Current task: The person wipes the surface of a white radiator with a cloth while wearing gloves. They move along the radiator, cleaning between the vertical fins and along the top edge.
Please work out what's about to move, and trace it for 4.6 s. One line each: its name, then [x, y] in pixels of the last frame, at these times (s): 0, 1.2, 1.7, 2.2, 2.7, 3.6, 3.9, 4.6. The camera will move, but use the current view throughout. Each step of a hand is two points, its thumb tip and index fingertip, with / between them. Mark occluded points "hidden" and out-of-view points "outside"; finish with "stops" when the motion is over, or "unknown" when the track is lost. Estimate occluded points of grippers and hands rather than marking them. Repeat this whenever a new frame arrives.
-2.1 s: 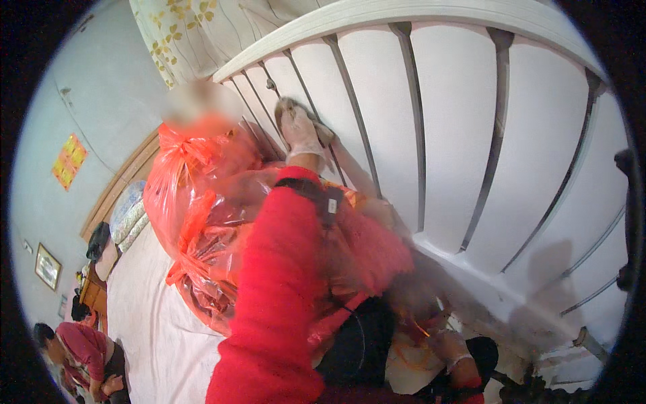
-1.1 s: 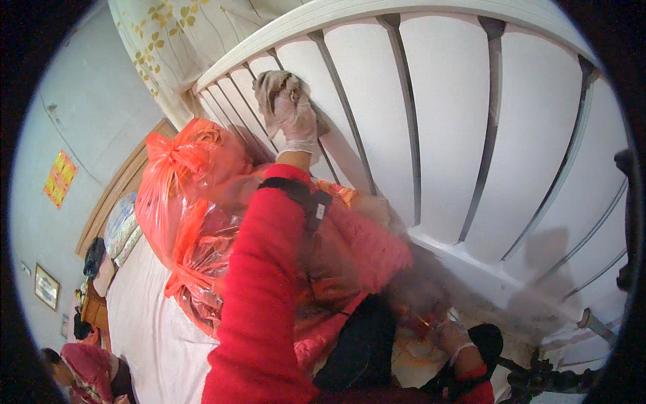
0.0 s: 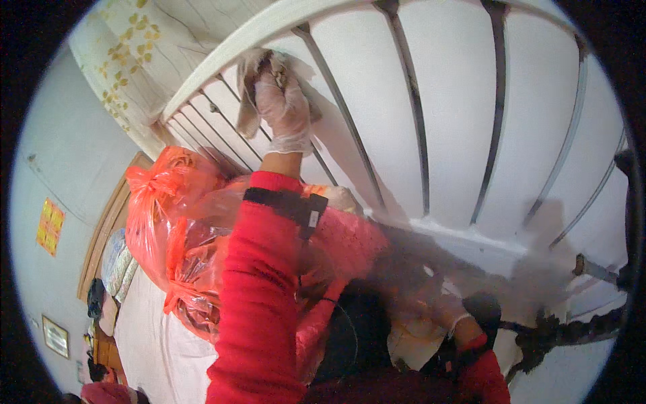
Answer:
beige cleaning cloth: [260, 79] [324, 152] [338, 201] [335, 197] [339, 192] [348, 55] [358, 59] [384, 52]
left hand: [288, 71]/[280, 58] [342, 144]/[324, 133] [365, 193]/[357, 186] [359, 188]/[350, 182] [366, 181]/[355, 173] [368, 55]/[363, 38] [386, 56]/[374, 27] [426, 54]/[418, 20]

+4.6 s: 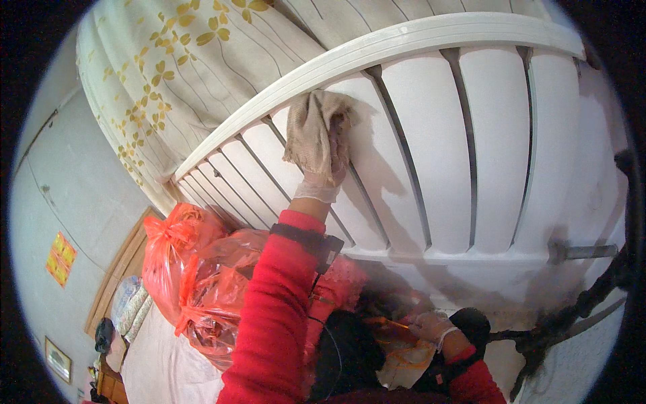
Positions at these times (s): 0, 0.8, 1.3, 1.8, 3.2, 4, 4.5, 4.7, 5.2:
beige cleaning cloth: [317, 127] [376, 151] [407, 254] [407, 214] [358, 245] [369, 260] [318, 227] [302, 214] [326, 246]
steam cleaner nozzle with orange hose: [408, 326] [410, 327] [415, 331] [417, 327] stops
left hand: [347, 120]/[335, 97] [382, 156]/[383, 128] [403, 264]/[417, 245] [382, 215]/[388, 198] [376, 239]/[369, 233] [386, 261]/[386, 252] [328, 219]/[319, 214] [329, 206]/[322, 200] [356, 251]/[345, 243]

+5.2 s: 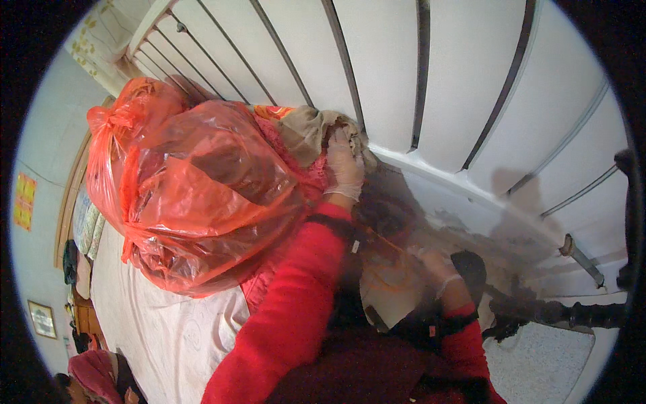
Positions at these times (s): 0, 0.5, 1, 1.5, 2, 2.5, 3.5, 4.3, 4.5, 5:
beige cleaning cloth: [318, 129] [340, 139] [366, 154] [435, 177] [463, 190] [459, 186] [453, 249] [446, 254] [438, 256] [542, 216]
steam cleaner nozzle with orange hose: [414, 255] [406, 254] [406, 254] [414, 256] [421, 259] [422, 260] hidden hidden hidden [438, 237]
left hand: [356, 144]/[344, 131] [370, 150]/[363, 143] [398, 171]/[395, 156] [451, 197]/[452, 178] [475, 212]/[482, 192] [472, 210]/[481, 194] [466, 252]/[461, 236] [440, 240]/[446, 242] [433, 238]/[441, 237] [437, 230]/[443, 230]
right hand: [412, 259]/[409, 253] [402, 259]/[404, 251] [404, 258]/[407, 256] [412, 265]/[413, 259] [413, 269]/[418, 264] [418, 267]/[420, 263] [428, 255]/[450, 223] [439, 264]/[461, 235] [429, 275]/[454, 242] [529, 230]/[552, 203]

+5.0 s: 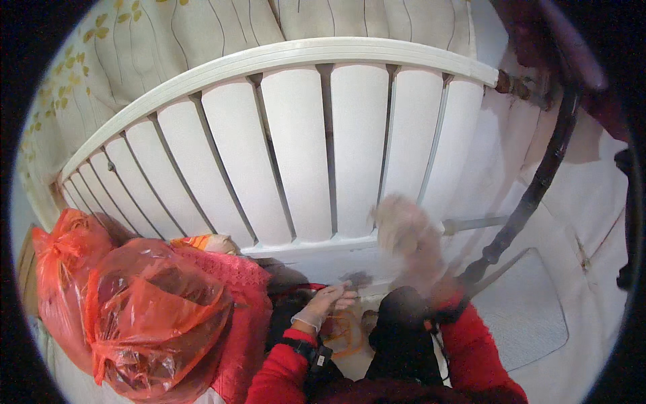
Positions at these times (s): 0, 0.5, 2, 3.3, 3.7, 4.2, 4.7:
beige cleaning cloth: [396, 222] [371, 72] [348, 182] [369, 231] [332, 170] [345, 250] [416, 193]
steam cleaner nozzle with orange hose: [346, 291] [339, 278] [344, 285] [343, 287] [345, 285] [335, 289] [338, 288]
right hand: [392, 236]/[397, 210] [373, 81]/[366, 53] [345, 191]/[333, 181] [364, 235]/[363, 219] [334, 170]/[331, 150] [341, 254]/[339, 246] [417, 200]/[412, 176]

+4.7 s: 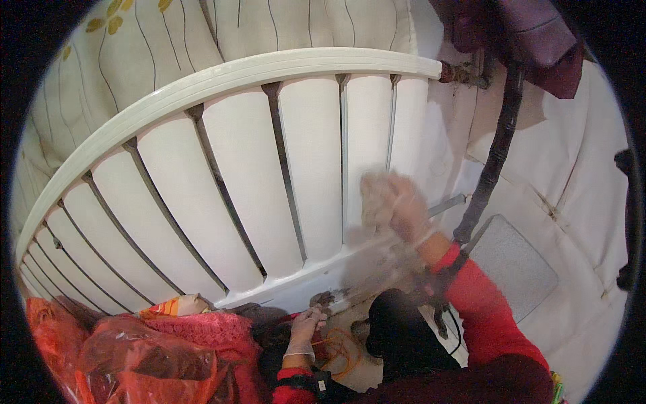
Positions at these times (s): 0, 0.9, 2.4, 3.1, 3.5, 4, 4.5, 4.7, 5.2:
beige cleaning cloth: [378, 199] [358, 197] [377, 199] [367, 253] [375, 248] [360, 120] [357, 231] [356, 244] [389, 222]
right hand: [380, 206]/[370, 184] [353, 204]/[343, 193] [373, 204]/[372, 185] [366, 257]/[358, 248] [368, 252]/[365, 236] [364, 130]/[355, 103] [350, 233]/[346, 224] [352, 250]/[346, 245] [382, 228]/[374, 212]

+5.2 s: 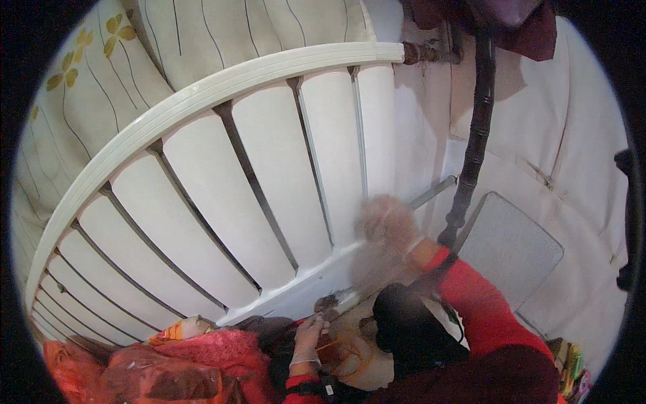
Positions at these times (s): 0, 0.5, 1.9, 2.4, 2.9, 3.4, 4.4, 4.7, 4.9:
beige cleaning cloth: [378, 217] [366, 95] [347, 81] [376, 86] [372, 90] [386, 87] [400, 88] [401, 151] [401, 185]
right hand: [371, 224]/[361, 209] [362, 103]/[359, 80] [352, 90]/[347, 66] [377, 93]/[374, 71] [376, 93]/[369, 73] [383, 87]/[383, 68] [394, 90]/[396, 79] [394, 154]/[398, 143] [396, 181]/[396, 176]

